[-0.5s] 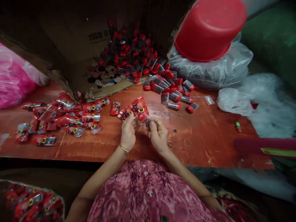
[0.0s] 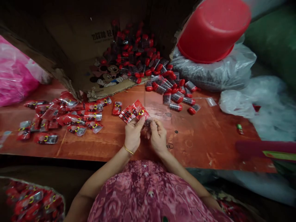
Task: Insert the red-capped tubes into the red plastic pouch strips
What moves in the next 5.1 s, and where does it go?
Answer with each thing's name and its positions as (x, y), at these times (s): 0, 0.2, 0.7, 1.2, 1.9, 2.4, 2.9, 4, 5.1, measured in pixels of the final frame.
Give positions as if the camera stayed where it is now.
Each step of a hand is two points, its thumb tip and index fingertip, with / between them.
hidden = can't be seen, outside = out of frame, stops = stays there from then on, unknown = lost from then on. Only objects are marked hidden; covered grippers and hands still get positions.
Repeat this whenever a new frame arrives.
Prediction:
red plastic pouch: (141, 112) (139, 114) (135, 115) (129, 118) (80, 129) stops
red-capped tube: (147, 123) (145, 122) (142, 121) (134, 123) hidden hidden hidden hidden hidden
red-capped tube: (167, 98) (167, 98) (167, 98) (167, 98) (168, 96) (159, 113) (161, 114) stops
left hand: (146, 118)/(146, 120) (143, 116)/(145, 119) (144, 116)/(146, 119) (135, 118)/(137, 120) (83, 124)/(99, 117) (140, 112)/(140, 108) (136, 109)/(136, 107) (130, 107)/(131, 103) (142, 115)/(139, 117)
right hand: (152, 122)/(148, 122) (149, 122)/(146, 122) (145, 123)/(142, 122) (138, 127)/(138, 124) (161, 100)/(163, 95) (157, 119)/(156, 117) (138, 135)/(140, 126) (134, 106)/(134, 113) (161, 110)/(159, 110)

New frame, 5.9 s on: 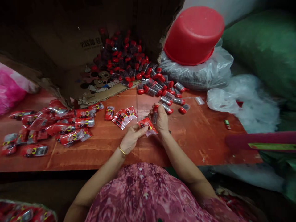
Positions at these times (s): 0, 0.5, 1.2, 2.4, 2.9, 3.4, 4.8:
red-capped tube: (155, 115) (141, 113) (100, 111) hidden hidden hidden (152, 125)
red tube cap: (155, 107) (135, 113) (110, 121) (110, 121) (110, 121) (110, 121) (167, 122)
red plastic pouch: (148, 126) (136, 122) (98, 119) hidden hidden (97, 118) (143, 132)
left hand: (150, 128)/(149, 125) (134, 124)/(134, 121) (92, 119)/(95, 121) unknown
right hand: (160, 104)/(155, 106) (144, 102)/(142, 104) (94, 80)/(96, 83) (69, 70)/(69, 72) unknown

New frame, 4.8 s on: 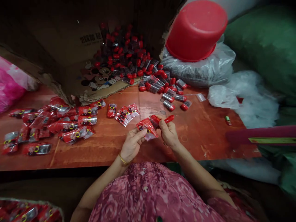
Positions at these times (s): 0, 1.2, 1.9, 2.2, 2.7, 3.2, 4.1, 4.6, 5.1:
red-capped tube: (156, 121) (156, 124) (157, 126) (157, 127) (157, 128) (153, 123) (147, 123) (154, 133) (152, 134)
red tube cap: (169, 119) (155, 123) (157, 124) (158, 124) (160, 125) (152, 119) (144, 120) (147, 130) (145, 131)
red plastic pouch: (148, 128) (151, 133) (142, 124) (143, 123) (137, 122) (139, 122) (135, 119) (140, 123) (138, 122)
left hand: (148, 129)/(147, 129) (153, 135)/(153, 136) (143, 124)/(143, 125) (145, 124)/(145, 125) (138, 123)/(136, 124) (141, 122)/(139, 124) (134, 119)/(133, 123) (141, 122)/(140, 125) (138, 121)/(138, 125)
right hand: (161, 121)/(150, 118) (149, 122)/(156, 129) (150, 121)/(154, 124) (149, 122)/(154, 125) (154, 128)/(157, 129) (150, 123)/(151, 123) (147, 127)/(149, 126) (151, 137)/(150, 137) (150, 138)/(151, 139)

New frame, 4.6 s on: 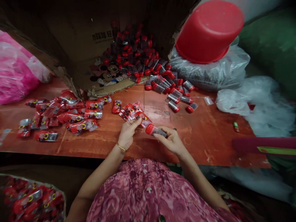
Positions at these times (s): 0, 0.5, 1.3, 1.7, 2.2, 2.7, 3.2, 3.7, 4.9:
red-capped tube: (156, 131) (154, 131) (153, 131) (153, 130) (151, 126) (142, 123) (125, 125) (95, 120) (100, 122)
red plastic pouch: (143, 119) (141, 119) (142, 122) (143, 119) (142, 117) (135, 118) (120, 121) (95, 119) (101, 121)
red plastic pouch: (137, 109) (137, 109) (137, 109) (137, 109) (137, 109) (137, 109) (137, 109) (138, 108) (145, 102)
left hand: (144, 118)/(143, 122) (142, 117)/(141, 121) (142, 118)/(142, 123) (148, 124)/(146, 122) (146, 122)/(145, 121) (142, 118)/(143, 124) (126, 120)/(126, 125) (100, 123)/(92, 126) (143, 106)/(142, 100)
right hand: (153, 134)/(152, 134) (152, 135)/(153, 136) (151, 135)/(151, 135) (150, 133)/(149, 133) (149, 125)/(148, 127) (143, 127)/(142, 126) (123, 126)/(130, 130) (140, 110)/(141, 106) (147, 104)/(144, 109)

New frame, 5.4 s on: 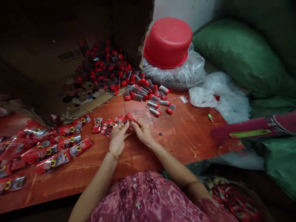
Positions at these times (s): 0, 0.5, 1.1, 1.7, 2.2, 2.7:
red-capped tube: (155, 112) (149, 121) (147, 123) (142, 143) (138, 141) (132, 137)
red plastic pouch: (130, 119) (128, 123) (122, 127) (127, 133) (125, 133) (123, 129)
left hand: (132, 122)/(129, 126) (127, 124)/(125, 128) (122, 126)/(121, 128) (127, 130)/(127, 132) (133, 135)/(130, 132) (131, 134)/(130, 130)
right hand: (132, 122)/(133, 129) (155, 121)/(149, 119) (145, 128)/(149, 122) (144, 139)/(138, 144) (139, 137)/(135, 142) (136, 133)/(136, 140)

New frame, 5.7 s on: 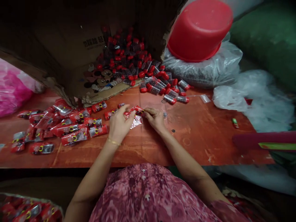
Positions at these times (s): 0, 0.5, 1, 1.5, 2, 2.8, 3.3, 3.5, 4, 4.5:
red-capped tube: (164, 115) (164, 115) (164, 115) (164, 115) (159, 117) (154, 130) (147, 129) (144, 129) (142, 124) (143, 125)
red plastic pouch: (137, 111) (139, 105) (152, 105) (143, 113) (141, 116) (140, 118) (139, 117) (135, 122) (135, 117) (136, 118)
left hand: (132, 113)/(128, 107) (140, 106)/(136, 113) (144, 112)/(137, 103) (145, 113)/(142, 115) (140, 113)/(139, 114) (144, 118)/(143, 120) (147, 123)/(143, 122) (143, 120)/(142, 121) (140, 118)/(143, 119) (142, 117)/(143, 121)
right hand: (145, 112)/(141, 112) (144, 106)/(142, 110) (156, 101)/(156, 111) (149, 112)/(143, 116) (161, 120)/(159, 111) (156, 128)/(153, 130) unknown

